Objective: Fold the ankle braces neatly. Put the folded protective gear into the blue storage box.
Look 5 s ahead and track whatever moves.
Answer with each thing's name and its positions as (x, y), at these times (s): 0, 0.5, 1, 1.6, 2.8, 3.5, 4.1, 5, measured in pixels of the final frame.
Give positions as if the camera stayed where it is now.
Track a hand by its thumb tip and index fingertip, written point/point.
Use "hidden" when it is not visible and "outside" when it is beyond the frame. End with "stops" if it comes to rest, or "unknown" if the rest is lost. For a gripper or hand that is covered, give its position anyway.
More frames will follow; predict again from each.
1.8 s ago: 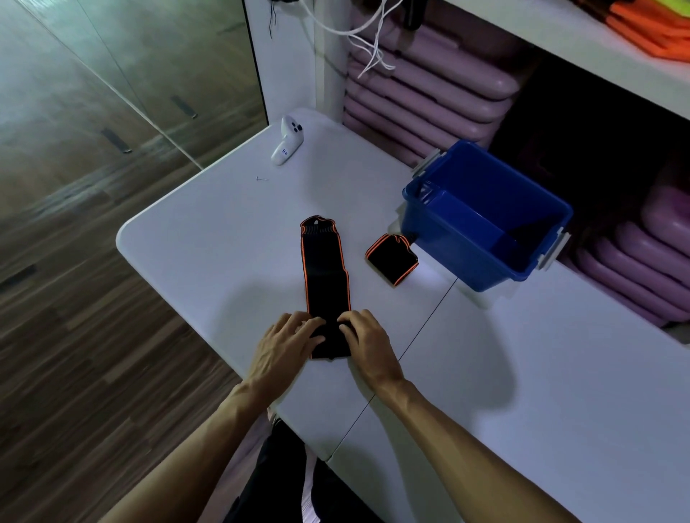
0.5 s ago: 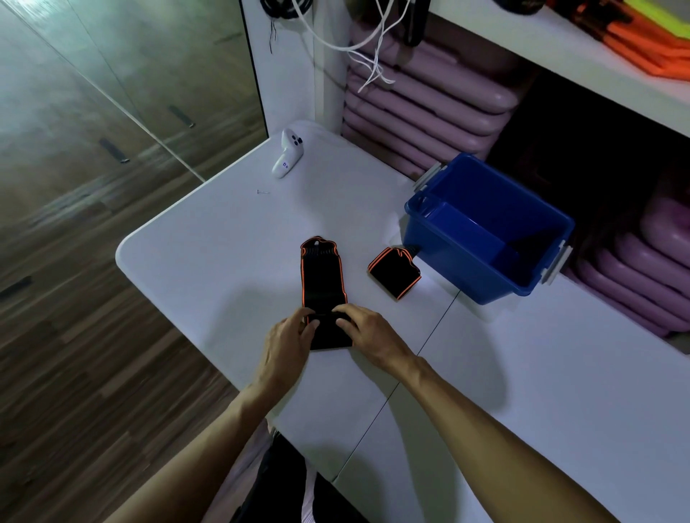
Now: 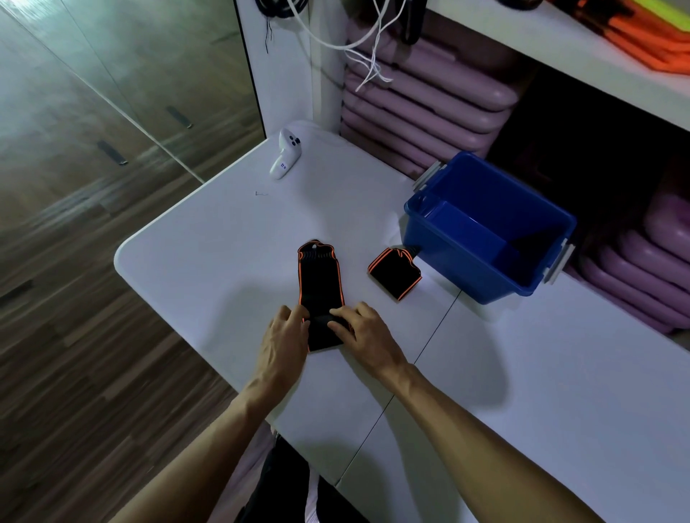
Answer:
black ankle brace with orange trim: (321, 295) (322, 299) (321, 298) (319, 285) (319, 297) (318, 296) (318, 296) (466, 196)
left hand: (305, 322)/(305, 316) (313, 306)/(319, 294) (323, 299)/(330, 270) (316, 326)/(312, 306) (308, 338)/(306, 298) (308, 322)/(303, 301) (309, 304)/(305, 275) (438, 190)/(445, 156)
right hand: (331, 323)/(332, 311) (343, 353)/(340, 316) (347, 348)/(340, 318) (335, 322)/(331, 301) (334, 338)/(341, 303) (325, 322)/(330, 297) (327, 301)/(338, 260) (466, 218)/(479, 195)

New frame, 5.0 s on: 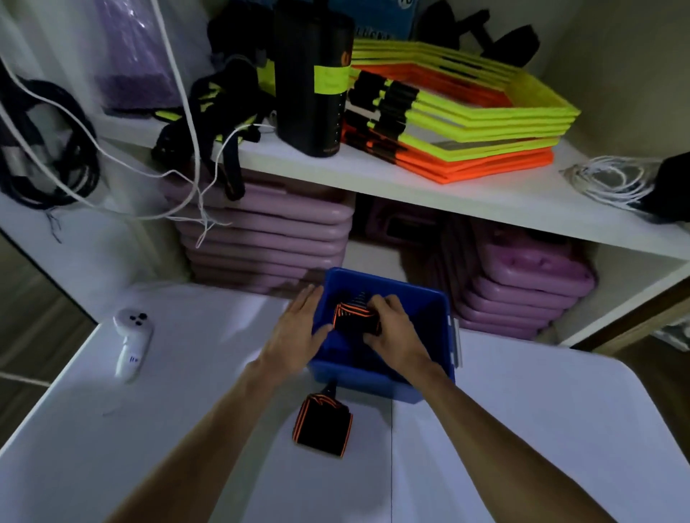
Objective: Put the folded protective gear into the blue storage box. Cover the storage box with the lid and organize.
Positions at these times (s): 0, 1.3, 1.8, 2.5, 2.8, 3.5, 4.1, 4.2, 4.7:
black ankle brace with orange trim: (322, 424) (322, 424) (317, 422) (384, 356) (396, 335) (387, 332) hidden hidden hidden
left hand: (328, 324)/(319, 287) (319, 331)/(317, 306) (319, 331)/(315, 304) (317, 331)/(315, 303) (317, 330)/(315, 303) (326, 326)/(316, 299) outside outside unknown
right hand: (366, 339)/(366, 312) (312, 475)/(326, 409) (316, 443)/(324, 404) (391, 379)/(398, 337) (406, 346)/(397, 313) (384, 336)/(389, 315) outside outside unknown

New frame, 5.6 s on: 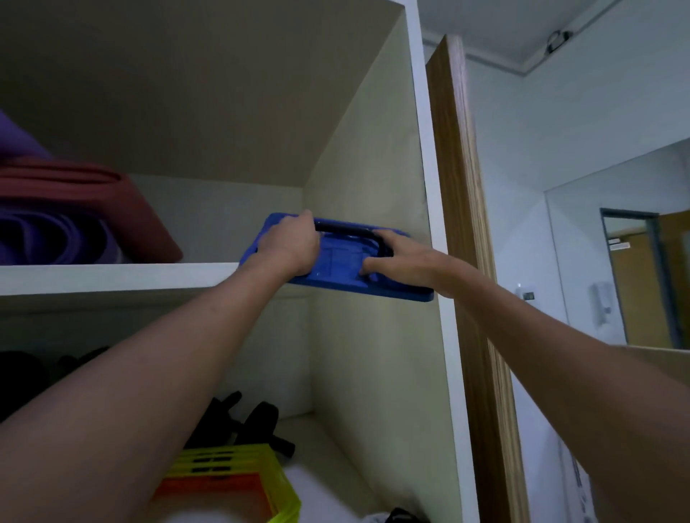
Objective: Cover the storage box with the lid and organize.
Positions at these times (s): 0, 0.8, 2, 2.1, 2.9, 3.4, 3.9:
blue lid with black handle: (340, 257) outside outside outside outside outside hidden
left hand: (314, 232)/(305, 231) outside outside outside unknown
right hand: (355, 271)/(361, 243) outside outside outside outside outside outside

